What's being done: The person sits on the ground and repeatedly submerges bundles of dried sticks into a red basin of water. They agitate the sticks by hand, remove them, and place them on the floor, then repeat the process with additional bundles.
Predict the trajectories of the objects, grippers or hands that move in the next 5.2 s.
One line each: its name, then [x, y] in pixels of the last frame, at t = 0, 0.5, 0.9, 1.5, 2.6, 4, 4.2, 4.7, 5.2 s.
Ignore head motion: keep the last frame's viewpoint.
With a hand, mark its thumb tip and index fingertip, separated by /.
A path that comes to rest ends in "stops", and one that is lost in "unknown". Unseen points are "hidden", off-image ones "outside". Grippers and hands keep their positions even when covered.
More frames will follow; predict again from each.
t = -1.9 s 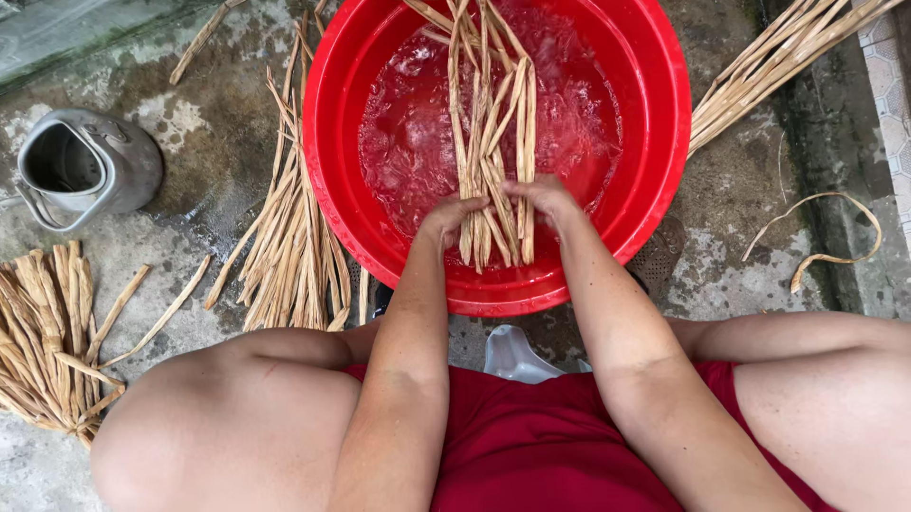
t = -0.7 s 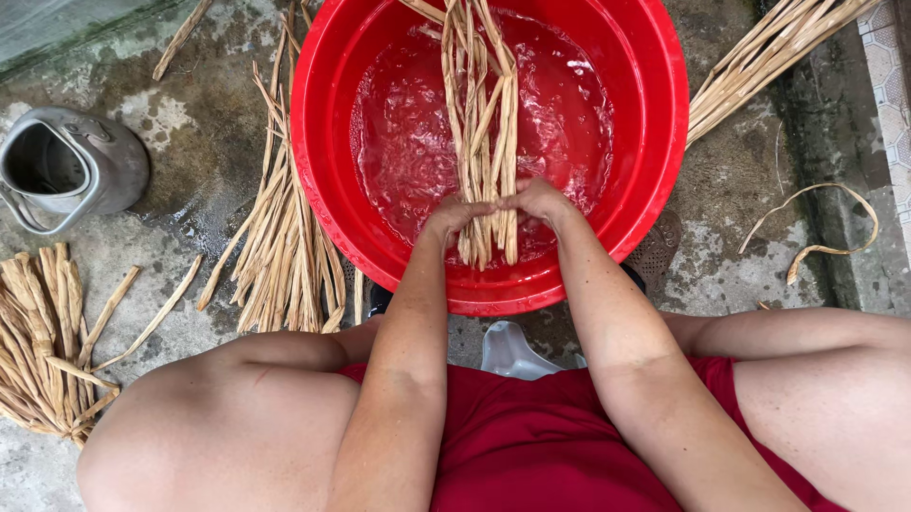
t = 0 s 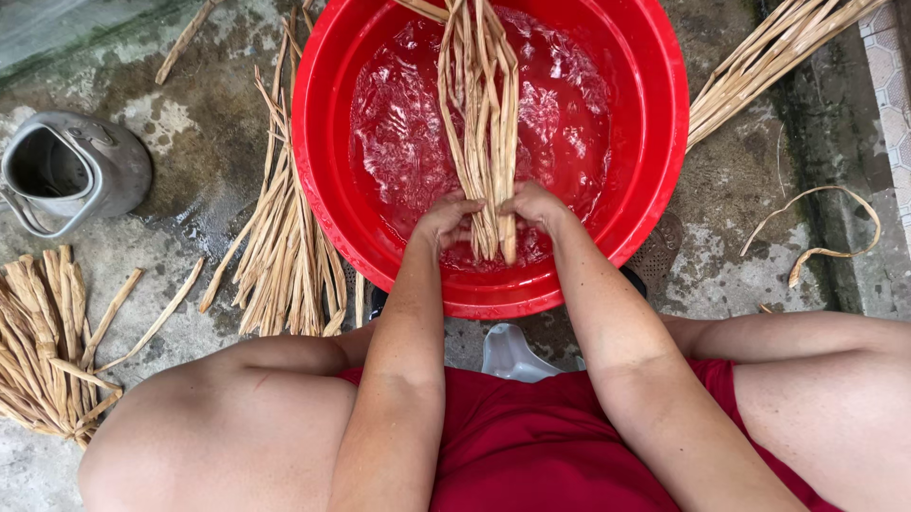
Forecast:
bundle of dried tan stalks: [480, 117] [483, 126] [482, 119] [504, 61] [695, 58] [535, 64] [517, 84] [467, 133] outside
left hand: [495, 196]/[491, 186] [495, 216]/[486, 208] [496, 245]/[490, 232] [460, 174]/[463, 179] [341, 46]/[362, 46] [468, 172]/[458, 170] [510, 171]/[472, 186] [487, 117]/[486, 114] outside
right hand: [482, 205]/[489, 194] [478, 207]/[500, 187] [466, 203]/[490, 175] [522, 157]/[532, 150] [910, 134]/[902, 98] [536, 170]/[536, 173] [504, 208]/[505, 205] [535, 215]/[542, 211] outside

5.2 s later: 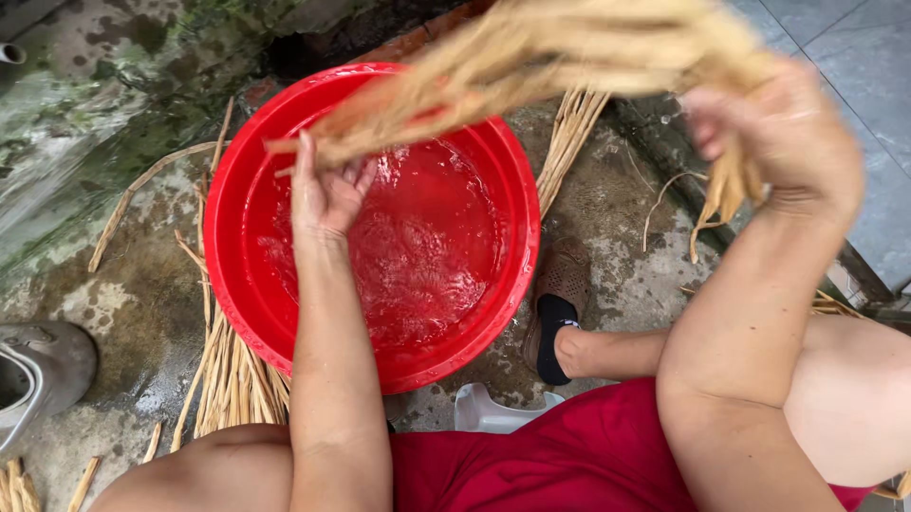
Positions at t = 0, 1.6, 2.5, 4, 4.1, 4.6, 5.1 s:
bundle of dried tan stalks: [555, 57] [615, 97] [582, 110] stops
bundle of dried tan stalks: hidden hidden hidden [24, 311] [3, 308] outside [337, 192]
red plastic basin: [372, 228] [372, 228] [388, 209] [402, 205] [401, 204] [380, 219] [380, 219]
left hand: [304, 138]/[333, 130] [310, 197]/[318, 184] unknown
right hand: [692, 99]/[691, 84] [573, 135]/[573, 134] [490, 96]/[503, 77] [467, 130]/[493, 75] [463, 132]/[492, 76] [297, 213]/[294, 73] [432, 200]/[443, 183]

